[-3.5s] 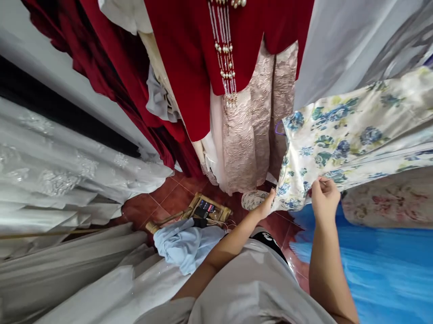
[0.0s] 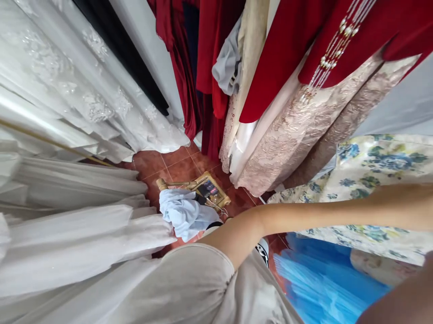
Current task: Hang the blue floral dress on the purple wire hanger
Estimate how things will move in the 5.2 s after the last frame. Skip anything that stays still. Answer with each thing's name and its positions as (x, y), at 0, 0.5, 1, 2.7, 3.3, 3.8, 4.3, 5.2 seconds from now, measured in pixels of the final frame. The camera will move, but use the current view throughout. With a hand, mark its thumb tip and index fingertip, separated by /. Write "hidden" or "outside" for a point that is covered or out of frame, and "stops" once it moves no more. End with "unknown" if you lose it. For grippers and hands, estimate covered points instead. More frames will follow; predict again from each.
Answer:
blue floral dress: hidden (383, 184) outside (403, 214) (371, 267) (384, 201) (404, 193) (396, 192)

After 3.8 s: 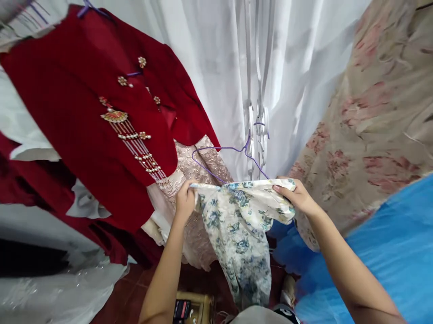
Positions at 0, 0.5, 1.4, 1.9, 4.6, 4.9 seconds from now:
blue floral dress: (240, 225) (248, 206) (245, 209) (255, 208) (241, 214) (242, 209)
left hand: (194, 189)/(199, 184) (202, 168)/(203, 158) (200, 158)/(209, 158) (202, 161)/(211, 161) (215, 214)/(231, 210) (222, 227)/(222, 219)
right hand: (272, 186)/(280, 194) (279, 187)/(279, 193) (288, 176)/(292, 180) (291, 179)/(294, 184) (247, 233)/(248, 228) (243, 222)/(247, 231)

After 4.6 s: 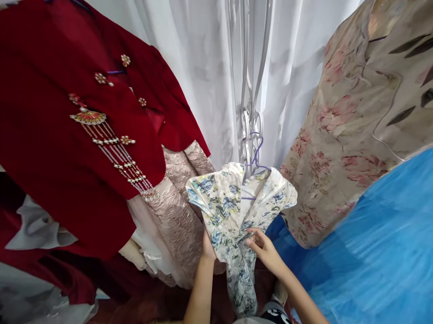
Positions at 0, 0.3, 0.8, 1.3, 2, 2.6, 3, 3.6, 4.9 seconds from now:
blue floral dress: (237, 221) (238, 214) (247, 210) (257, 222) (254, 210) (259, 215) (277, 255) (277, 280) (298, 251)
left hand: (210, 224)/(226, 217) (218, 237)/(218, 228) (256, 243)/(258, 248) (265, 259)/(265, 265) (229, 163)/(231, 161) (198, 203)/(199, 203) (248, 241)/(251, 243) (282, 266)/(283, 263) (242, 260)/(239, 260)
right hand: (246, 240)/(245, 234) (240, 228)/(244, 238) (253, 240)/(257, 254) (262, 175)/(259, 187) (251, 199)/(257, 212) (256, 230)/(257, 231) (248, 258)/(240, 235) (285, 272)/(282, 272) (327, 196)/(326, 203)

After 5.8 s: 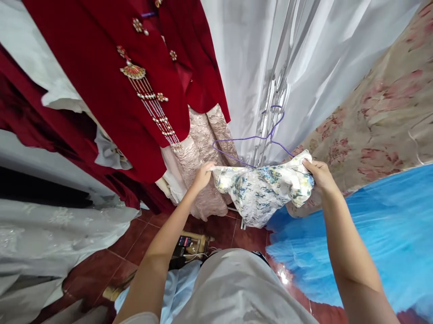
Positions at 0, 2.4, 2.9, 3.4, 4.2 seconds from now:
blue floral dress: (264, 189) (228, 191) (243, 191) (253, 191) (245, 214)
right hand: (302, 162)/(303, 169) (240, 199)/(239, 191) (262, 251)/(258, 256) (259, 214)/(263, 215) (244, 233)/(245, 239)

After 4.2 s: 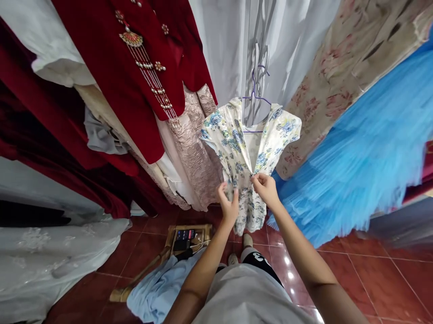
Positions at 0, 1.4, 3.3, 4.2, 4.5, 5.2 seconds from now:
blue floral dress: (248, 164) (251, 157) (239, 191) (257, 153) (268, 156) (249, 174)
left hand: (237, 190)/(229, 183) (253, 177)/(255, 175) (244, 161)/(234, 155) (230, 126)/(232, 124) (248, 140)/(247, 139) (250, 157)/(250, 155)
right hand: (251, 178)/(252, 184) (257, 111)/(261, 116) (246, 180)/(246, 181) (283, 130)/(283, 131) (284, 137)/(280, 136) (262, 165)/(260, 170)

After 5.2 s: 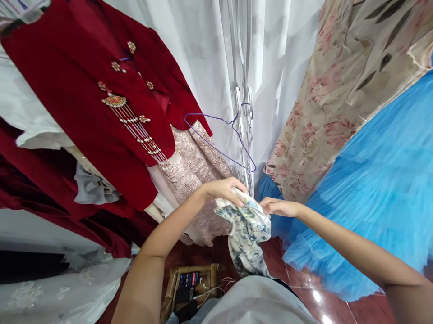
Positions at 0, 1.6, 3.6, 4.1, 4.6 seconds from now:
blue floral dress: (246, 229) (243, 172) (262, 188) (252, 183) (248, 181)
purple wire hanger: (227, 138) (227, 138) hidden hidden (244, 145)
left hand: (244, 211)/(246, 205) (203, 135)/(204, 135) unknown
right hand: (263, 214)/(261, 219) (270, 162)/(287, 166) (220, 146)/(218, 149) (202, 153)/(204, 156) (253, 190)/(251, 190)

